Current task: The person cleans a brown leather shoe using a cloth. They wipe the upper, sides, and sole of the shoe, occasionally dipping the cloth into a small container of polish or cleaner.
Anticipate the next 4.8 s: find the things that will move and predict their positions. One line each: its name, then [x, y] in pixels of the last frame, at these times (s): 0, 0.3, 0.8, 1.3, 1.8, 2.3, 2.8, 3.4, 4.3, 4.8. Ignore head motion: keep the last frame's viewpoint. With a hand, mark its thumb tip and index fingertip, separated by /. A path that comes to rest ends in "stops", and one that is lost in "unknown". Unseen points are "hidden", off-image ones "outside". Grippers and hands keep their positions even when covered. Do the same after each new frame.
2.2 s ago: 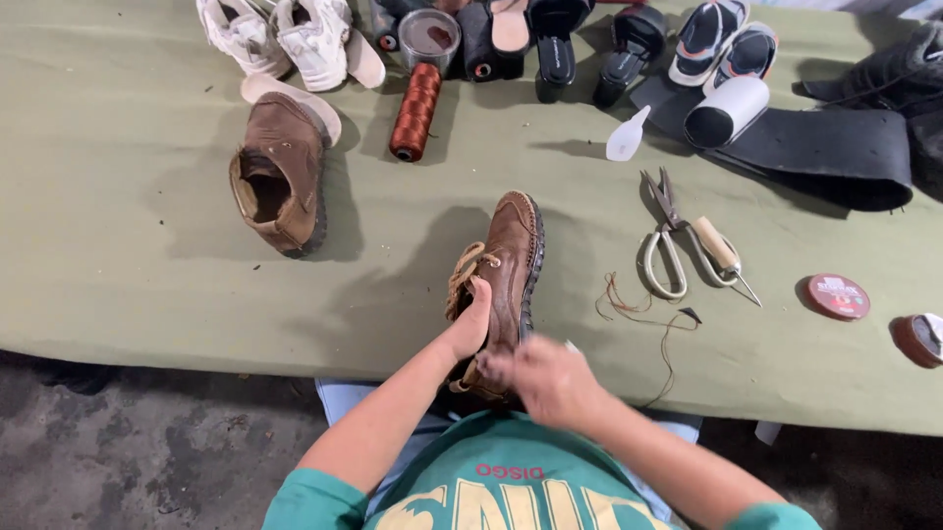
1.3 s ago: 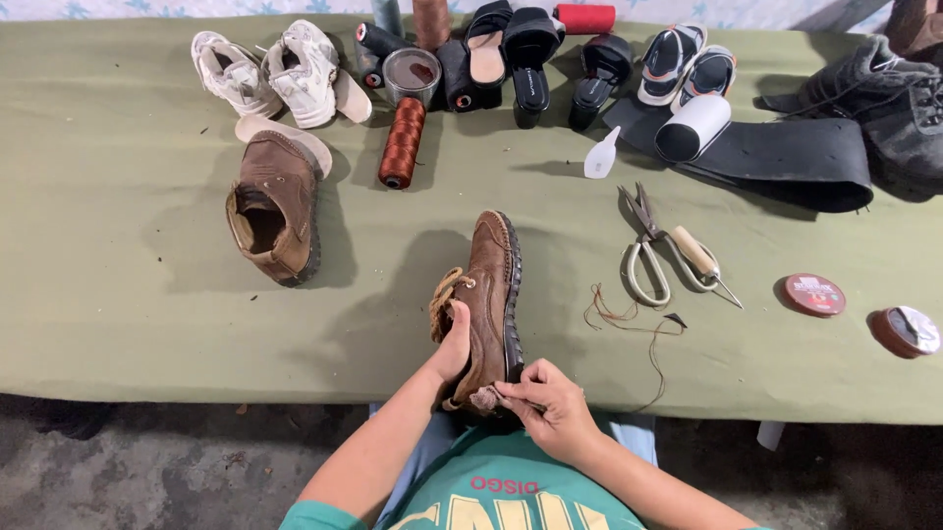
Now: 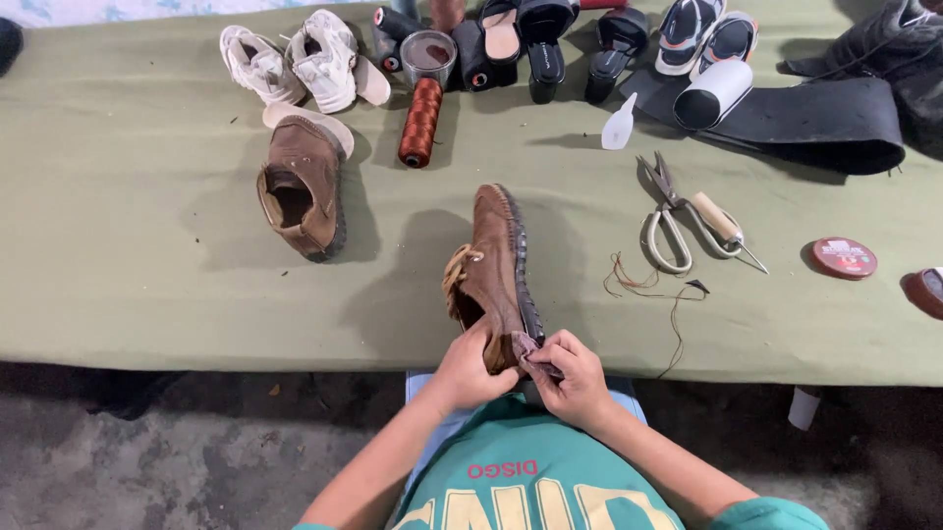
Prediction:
brown leather lace-up shoe: [495, 280] [469, 285] [478, 279] [471, 276] [466, 276] [466, 283] [494, 284] [491, 288] [478, 282] [475, 289]
purple-grey cloth: [526, 350] [507, 299] [540, 332] [520, 282] [517, 301] [497, 255] [494, 242] [507, 214] [571, 227] [500, 223]
left hand: [517, 367]/[518, 323] [522, 361]/[505, 366] [526, 343]/[505, 352] [543, 343]/[511, 365] [541, 338]/[529, 329] [535, 349]/[530, 328] [486, 302]/[494, 284] [486, 298]/[499, 285] [522, 338]/[498, 299] [523, 338]/[498, 301]
right hand: [526, 361]/[530, 360] [514, 309]/[512, 312] [540, 343]/[547, 351] [520, 279]/[521, 284] [510, 302]/[515, 306] [499, 276]/[489, 277] [503, 259]/[499, 248] [521, 225]/[517, 232] [599, 214]/[598, 222] [508, 234]/[493, 228]

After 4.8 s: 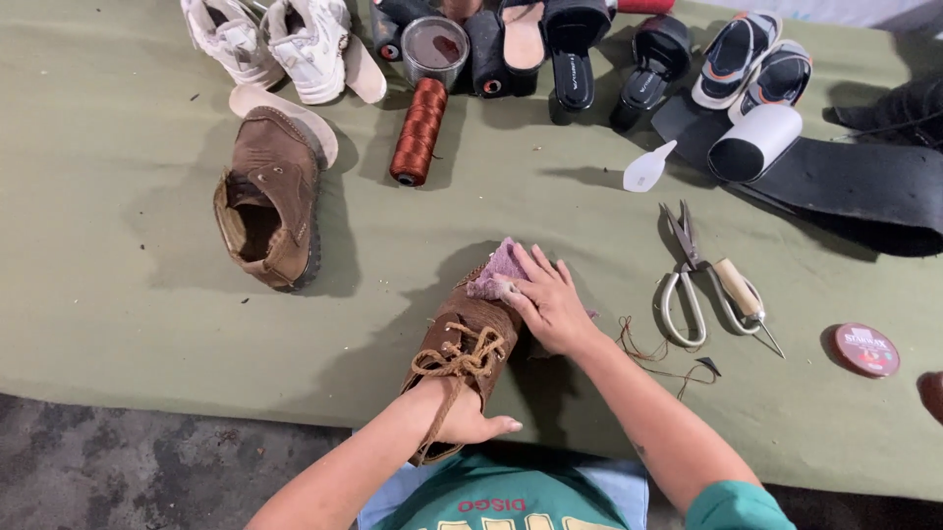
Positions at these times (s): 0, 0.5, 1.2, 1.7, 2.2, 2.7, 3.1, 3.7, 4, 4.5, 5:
purple-grey cloth: [502, 274] [500, 285] [511, 295] [502, 303] [541, 339] [536, 352] [518, 321] [525, 278] [528, 278] [534, 283] [550, 273]
left hand: [519, 423]/[492, 362] [518, 426]/[486, 380] [519, 429]/[483, 396] [523, 431]/[493, 369] [530, 426]/[500, 358] [529, 422]/[497, 353] [526, 419]/[496, 353] [528, 417]/[491, 365] [528, 426]/[489, 372] [529, 422]/[487, 384] [518, 426]/[489, 381]
right hand: [511, 291]/[493, 275] [501, 327]/[482, 314] [527, 334]/[507, 326] [509, 298]/[494, 287] [544, 323]/[538, 353] [542, 347]/[527, 340] [523, 328]/[510, 317] [528, 279]/[522, 273] [522, 272]/[519, 273] [528, 285]/[528, 281] [477, 287]/[461, 299]

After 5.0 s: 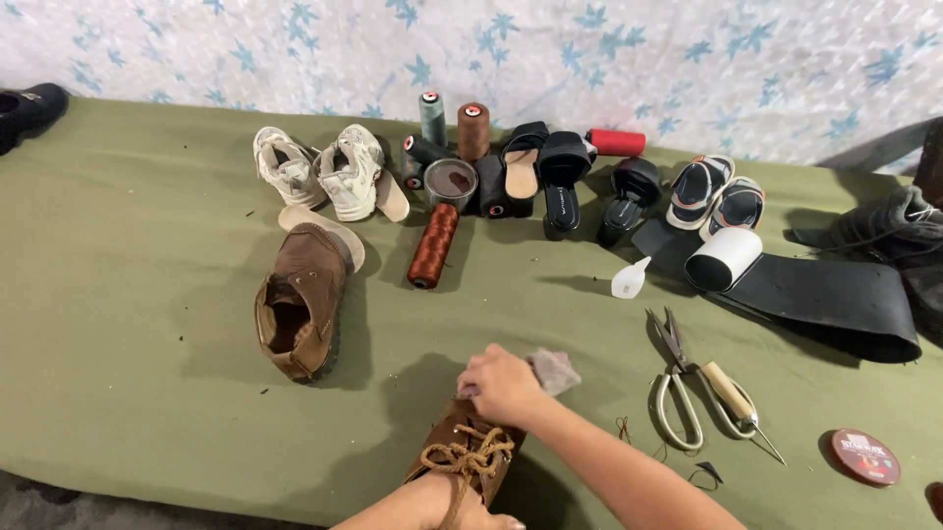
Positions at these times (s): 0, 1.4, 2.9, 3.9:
brown leather lace-up shoe: [469, 450] [489, 419] [486, 419] [497, 416]
purple-grey cloth: [548, 372] [554, 409] [574, 495] [597, 454]
left hand: [517, 527]/[491, 483] [490, 408]/[490, 412] [493, 413]/[502, 406] [497, 401]/[510, 398]
right hand: [481, 385]/[465, 396] [548, 362]/[549, 351] [612, 448]/[581, 441] [583, 440]/[582, 429]

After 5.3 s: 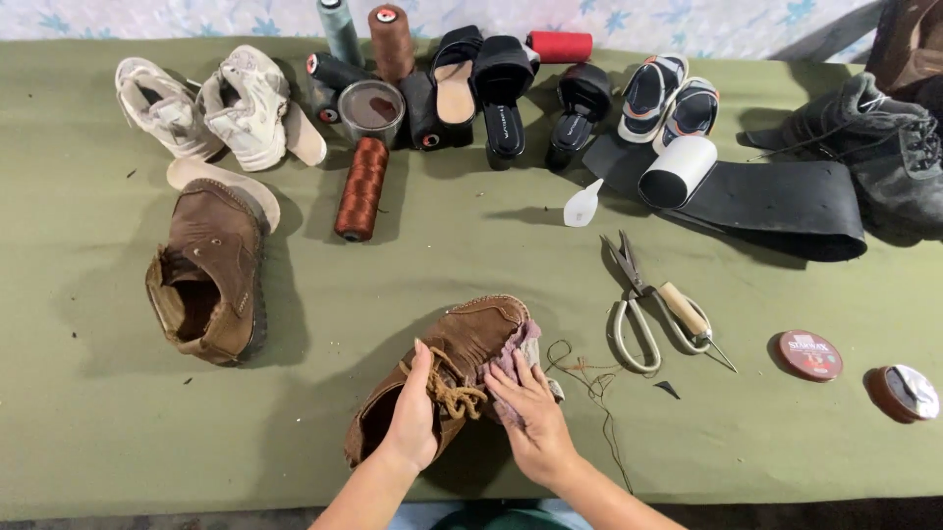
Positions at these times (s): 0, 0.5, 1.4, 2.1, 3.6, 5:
brown leather lace-up shoe: [442, 374] [442, 373] [440, 376] [439, 373] [434, 379] [438, 401]
purple-grey cloth: [517, 358] [524, 367] [545, 361] [532, 350] [499, 338] [524, 363]
left hand: [421, 344]/[431, 343] [425, 345]/[423, 343] [438, 354]/[436, 345] [440, 350]/[440, 341] [448, 361]/[454, 352] [480, 410]/[478, 428]
right hand: [502, 403]/[487, 374] [493, 407]/[484, 368] [567, 328]/[551, 308] [541, 308]/[529, 284] [500, 358]/[476, 337] [521, 309]/[510, 297]

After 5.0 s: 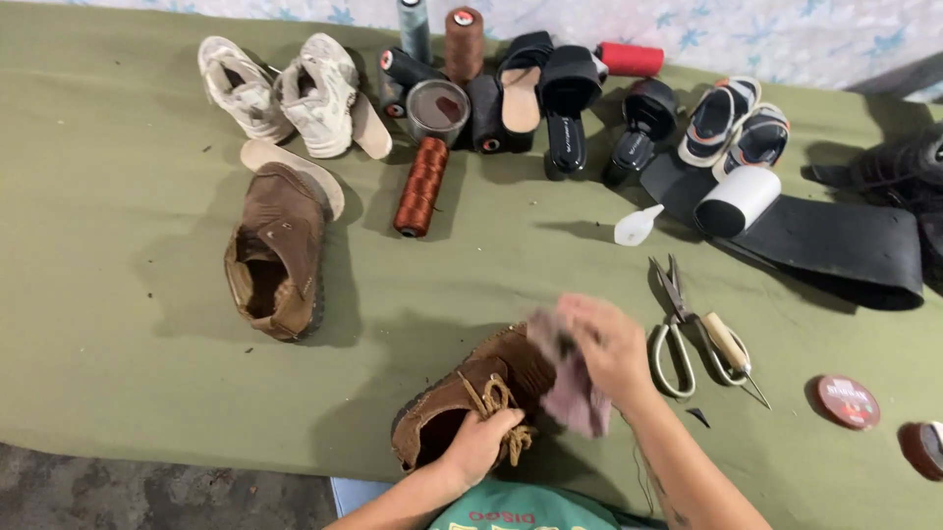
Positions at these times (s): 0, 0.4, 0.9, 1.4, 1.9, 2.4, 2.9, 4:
purple-grey cloth: [569, 374] [536, 350] [524, 341] [581, 373] [579, 397] [548, 380] [551, 387] [588, 388]
left hand: [518, 411]/[515, 428] [520, 413]/[529, 422] [520, 412]/[514, 429] [521, 410]/[531, 412] [524, 415]/[535, 422] [523, 414]/[533, 401] [521, 414]/[532, 399] [524, 406]/[532, 393]
right hand: [571, 322]/[561, 309] [536, 360]/[521, 342] [523, 345]/[513, 331] [584, 350]/[571, 336] [572, 370]/[563, 356] [551, 402]/[542, 381] [543, 416]/[535, 391] [587, 350]/[581, 331]

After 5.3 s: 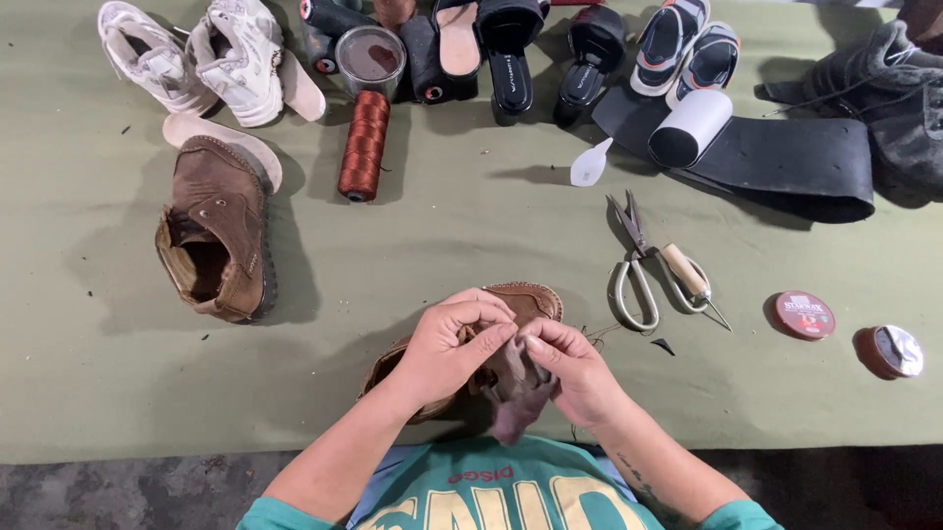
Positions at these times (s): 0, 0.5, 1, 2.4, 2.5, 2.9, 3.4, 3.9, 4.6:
brown leather lace-up shoe: [464, 353] [464, 353] [464, 353] [464, 353] [464, 353] [464, 353] [464, 353] [464, 353] [456, 335]
purple-grey cloth: [517, 386] [519, 388] [512, 384] [516, 338] [530, 358] [510, 385] [535, 422] [531, 423] [509, 356]
left hand: [514, 330]/[515, 326] [521, 349]/[510, 353] [498, 317]/[496, 330] [525, 365]/[520, 378] [526, 363]/[530, 367] [507, 325]/[510, 332] [507, 315]/[502, 328] [505, 315]/[504, 328] [468, 368]/[425, 390]
right hand: [530, 337]/[522, 344] [538, 328]/[533, 336] [531, 349]/[528, 354] [505, 388]/[516, 385] [520, 376]/[517, 378] [494, 391]/[519, 335] [544, 361]/[538, 369] [534, 358]/[540, 368] [510, 370]/[492, 353]

